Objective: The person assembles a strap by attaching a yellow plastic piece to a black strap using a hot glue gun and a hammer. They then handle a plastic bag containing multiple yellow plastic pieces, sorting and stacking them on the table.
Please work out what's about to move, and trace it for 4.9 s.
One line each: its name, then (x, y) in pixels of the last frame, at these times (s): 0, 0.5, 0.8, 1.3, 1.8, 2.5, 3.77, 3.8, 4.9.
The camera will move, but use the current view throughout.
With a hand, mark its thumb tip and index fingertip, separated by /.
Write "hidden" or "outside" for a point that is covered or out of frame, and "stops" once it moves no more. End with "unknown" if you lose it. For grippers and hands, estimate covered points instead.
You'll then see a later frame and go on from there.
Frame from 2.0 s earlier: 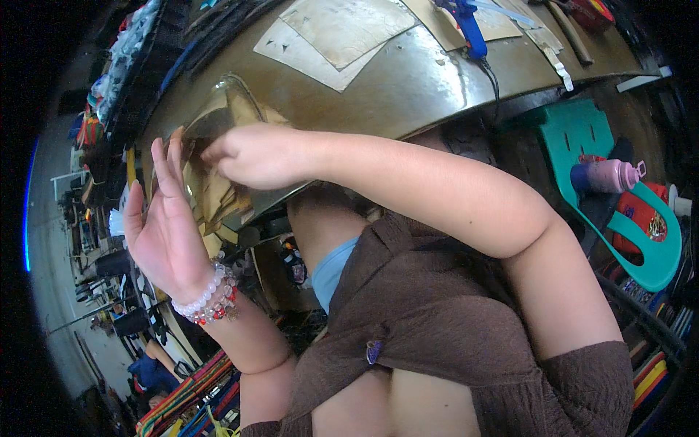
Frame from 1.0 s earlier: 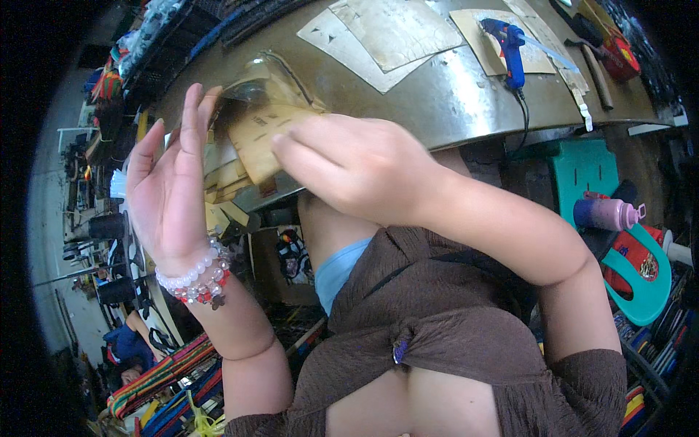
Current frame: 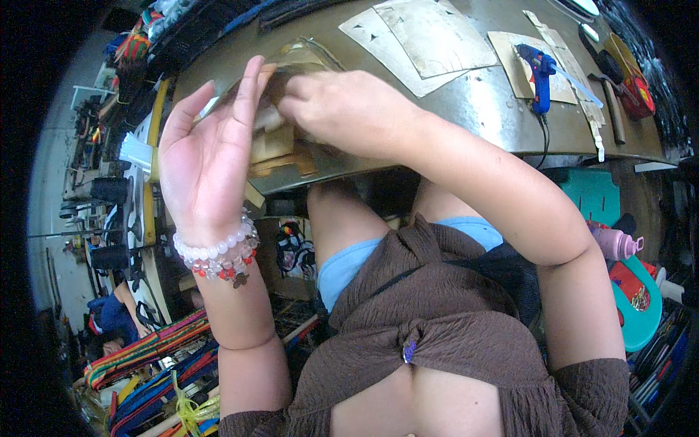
clear plastic bag of templates: (286, 109) (276, 91) (272, 101) (283, 98) (286, 99) (284, 92) (288, 95) (288, 95) (254, 94)
long yellow template marked slides: hidden (359, 45) (347, 162) (344, 164) (341, 181) (392, 201) hidden hidden (194, 162)
left hand: (199, 94)/(259, 65) (184, 63)/(243, 37) (203, 94)/(245, 67) (207, 109)/(250, 76) (211, 114)/(253, 82) (197, 92)/(258, 67) (184, 101)/(246, 76) (186, 103)/(247, 77) (224, 114)/(266, 82)
right hand: (312, 117)/(298, 106) (408, 27)/(402, 19) (409, 207)/(395, 190) (401, 213)/(389, 199) (416, 252)/(394, 240) (525, 364)/(578, 399) (343, 197)/(329, 181) (361, 211)/(348, 195) (312, 134)/(309, 129)

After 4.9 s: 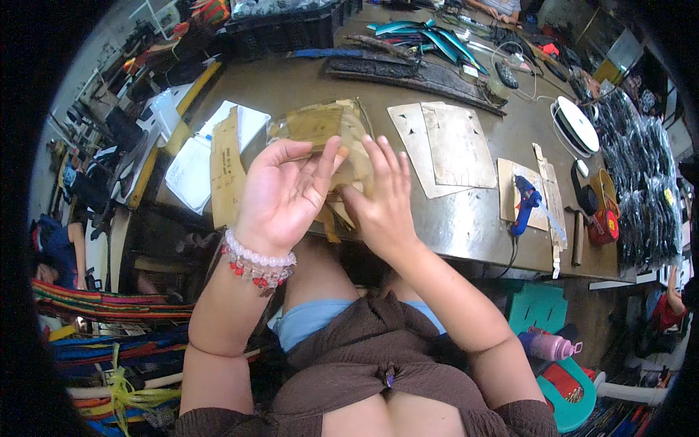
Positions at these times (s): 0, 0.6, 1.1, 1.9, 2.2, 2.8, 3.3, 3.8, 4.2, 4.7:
clear plastic bag of templates: (322, 142) (317, 145) (300, 148) (301, 108) (379, 122) (438, 177) (412, 189) (380, 215) (382, 212) (386, 209)
beige rectangular template: hidden hidden hidden hidden hidden (408, 153) (372, 136) (388, 179) (415, 177) (491, 250)
left hand: (297, 146)/(336, 138) (276, 188)/(294, 166) (267, 149)/(283, 135) (351, 174)/(234, 110) (273, 82)/(224, 27) (302, 159)/(315, 137) (395, 228)/(396, 172) (326, 207)/(313, 180) (318, 186)/(308, 165) (326, 186)/(318, 163)
right hand: (347, 197)/(348, 192) (339, 113)/(346, 107) (314, 143)/(302, 112) (309, 76)/(321, 47) (383, 69)/outside (508, 142)/(506, 122) (481, 180)/(494, 154) (457, 278)/(448, 242) (433, 237)/(437, 206) (539, 271)/(554, 232)

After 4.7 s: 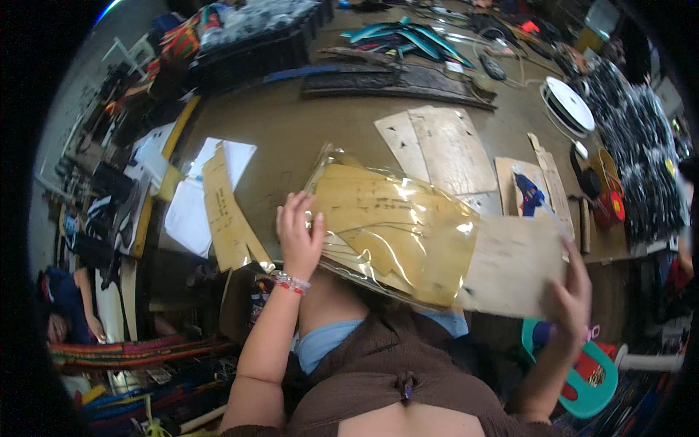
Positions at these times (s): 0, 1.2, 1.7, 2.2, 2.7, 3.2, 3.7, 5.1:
beige rectangular template: (497, 264) (244, 201) stops
bunch of yellow strap templates: (382, 213) (382, 213) (384, 208) (433, 252) (564, 260) (296, 242) (283, 243) (301, 238)
long yellow notched template: hidden hidden hidden (356, 208) (356, 208) (400, 225) (457, 239) (313, 241)
left hand: (323, 216)/(311, 194) (290, 214)/(273, 187) (291, 208)/(286, 193) (289, 210)/(287, 195) (341, 254)/(344, 241) (297, 242)/(302, 227) (282, 254)/(286, 236) (314, 252)/(314, 238)
right hand: (547, 278)/(560, 233) (463, 251)/(454, 255) (451, 247)/(444, 217) (495, 298)/(488, 271) (610, 362)/(618, 329) (462, 287)/(474, 245) (546, 280)/(544, 274) (434, 290)/(450, 258)

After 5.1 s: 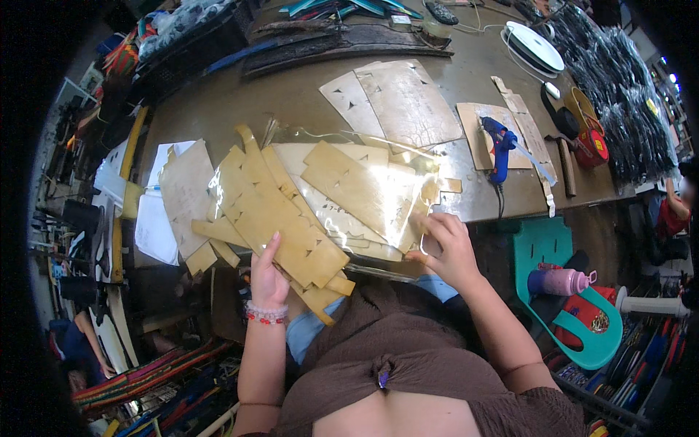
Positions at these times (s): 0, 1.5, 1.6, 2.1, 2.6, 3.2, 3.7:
clear plastic bag of templates: (352, 199) (357, 198) (356, 196) (345, 200) (343, 196) (351, 189) (323, 198)
bunch of yellow strap templates: (262, 224) (271, 213) (272, 210) (155, 203) (104, 288) (183, 211) (186, 215)
long yellow notched template: (282, 224) (290, 201) (287, 196) (162, 197) (111, 277) hidden hidden
short pale yellow template: (360, 194) (278, 241) (274, 233) (138, 224) (94, 313) (173, 221) (180, 224)
left hand: (276, 236)/(275, 221) (261, 238)/(272, 223) (271, 242)/(271, 226) (137, 230)/(149, 209) (95, 316)/(93, 299) (175, 214)/(153, 210) (288, 241)/(324, 240)
right hand: (409, 255)/(421, 217) (329, 265)/(324, 241) (350, 264)/(348, 242) (416, 244)/(425, 241) (431, 222)/(444, 228) (436, 199)/(435, 181) (404, 170)/(396, 135)

